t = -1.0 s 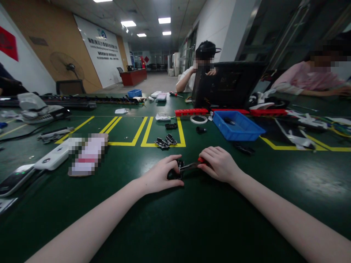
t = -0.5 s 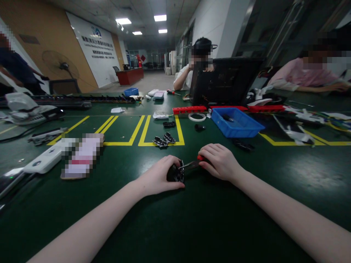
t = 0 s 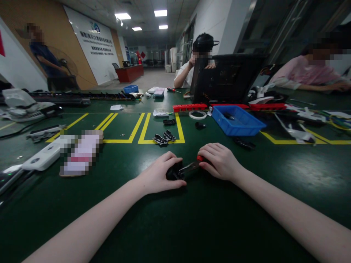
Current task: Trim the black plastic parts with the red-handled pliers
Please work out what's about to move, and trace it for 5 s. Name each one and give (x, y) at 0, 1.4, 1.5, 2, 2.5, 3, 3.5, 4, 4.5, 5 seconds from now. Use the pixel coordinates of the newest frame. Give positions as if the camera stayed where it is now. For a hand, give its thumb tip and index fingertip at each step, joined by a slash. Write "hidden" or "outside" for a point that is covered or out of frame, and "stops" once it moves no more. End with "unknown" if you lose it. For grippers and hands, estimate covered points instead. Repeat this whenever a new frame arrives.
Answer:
black plastic part: (174, 172) (176, 171) (175, 171) (177, 175) (176, 175) (175, 171) (178, 169) (179, 169) (178, 162) (177, 166)
left hand: (185, 184)/(185, 160) (183, 179)/(184, 160) (184, 179)/(183, 160) (186, 185)/(180, 174) (184, 181)/(184, 171) (185, 179)/(182, 167) (182, 175)/(187, 162) (186, 173)/(188, 162) (191, 169)/(183, 163) (190, 171)/(182, 165)
right hand: (199, 162)/(199, 158) (194, 172)/(201, 161) (194, 172)/(201, 161) (199, 168)/(200, 162) (200, 169)/(202, 163) (201, 167)/(203, 161) (203, 166)/(206, 162) (201, 166)/(206, 162) stops

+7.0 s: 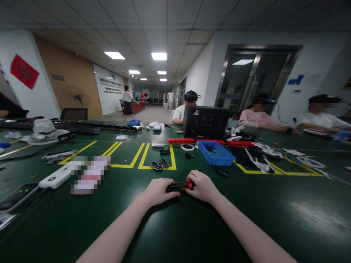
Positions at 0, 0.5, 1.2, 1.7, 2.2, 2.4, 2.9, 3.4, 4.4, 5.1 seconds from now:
left hand: (178, 193)/(174, 189) (179, 194)/(176, 192) (180, 194)/(177, 193) (181, 194)/(178, 193) (180, 197)/(177, 193) (180, 196)/(179, 192) (181, 195)/(178, 193) (181, 195)/(177, 191) (178, 192)/(179, 179) (179, 194)/(181, 184)
right hand: (185, 187)/(188, 183) (187, 189)/(190, 186) (186, 192)/(190, 186) (185, 185)/(190, 186) (188, 180)/(191, 186) (189, 179)/(191, 185) (187, 182)/(190, 186) (187, 181)/(190, 186) stops

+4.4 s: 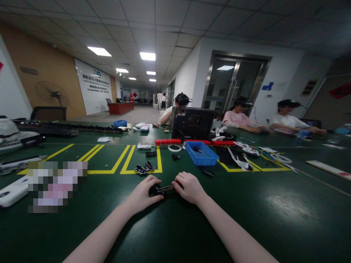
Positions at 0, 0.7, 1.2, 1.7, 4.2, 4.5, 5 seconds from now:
left hand: (161, 196)/(163, 182) (163, 198)/(165, 188) (163, 197)/(165, 188) (163, 195)/(164, 190) (130, 161)/(133, 159) (162, 189)/(158, 172) (162, 197)/(162, 183)

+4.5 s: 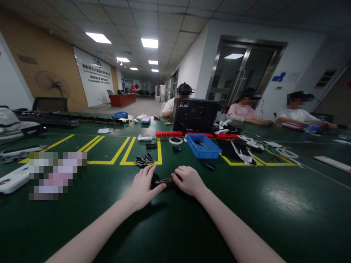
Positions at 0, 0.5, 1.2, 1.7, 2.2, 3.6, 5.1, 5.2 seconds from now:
left hand: (162, 181)/(158, 164) (161, 188)/(162, 175) (160, 190)/(159, 187) (159, 190)/(162, 181) (160, 189)/(164, 184) (160, 187)/(162, 184) (158, 183)/(163, 180) (158, 183)/(162, 180)
right hand: (173, 174)/(177, 179) (172, 174)/(176, 179) (174, 172)/(176, 176) (175, 171)/(176, 176) (176, 171)/(176, 176) (176, 173)/(179, 179) (176, 181)/(178, 178) (176, 181)/(179, 178)

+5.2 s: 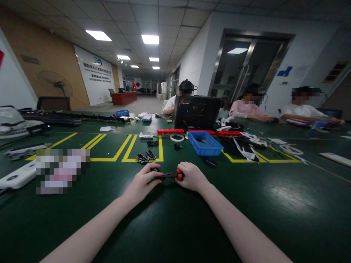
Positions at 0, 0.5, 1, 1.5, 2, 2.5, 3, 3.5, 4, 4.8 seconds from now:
left hand: (159, 179)/(164, 176) (160, 183)/(162, 171) (163, 187)/(160, 179) (161, 185)/(163, 174) stops

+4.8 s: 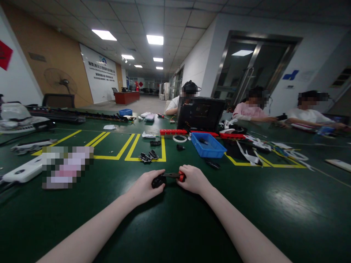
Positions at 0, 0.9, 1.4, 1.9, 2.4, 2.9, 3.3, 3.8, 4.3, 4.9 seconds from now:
left hand: (163, 185)/(167, 169) (163, 179)/(167, 171) (162, 179)/(168, 171) (163, 181)/(167, 171) (163, 181)/(169, 172) (163, 180)/(169, 171) (162, 181)/(169, 171) (164, 181)/(166, 174) (163, 182)/(166, 177) (162, 180)/(165, 176)

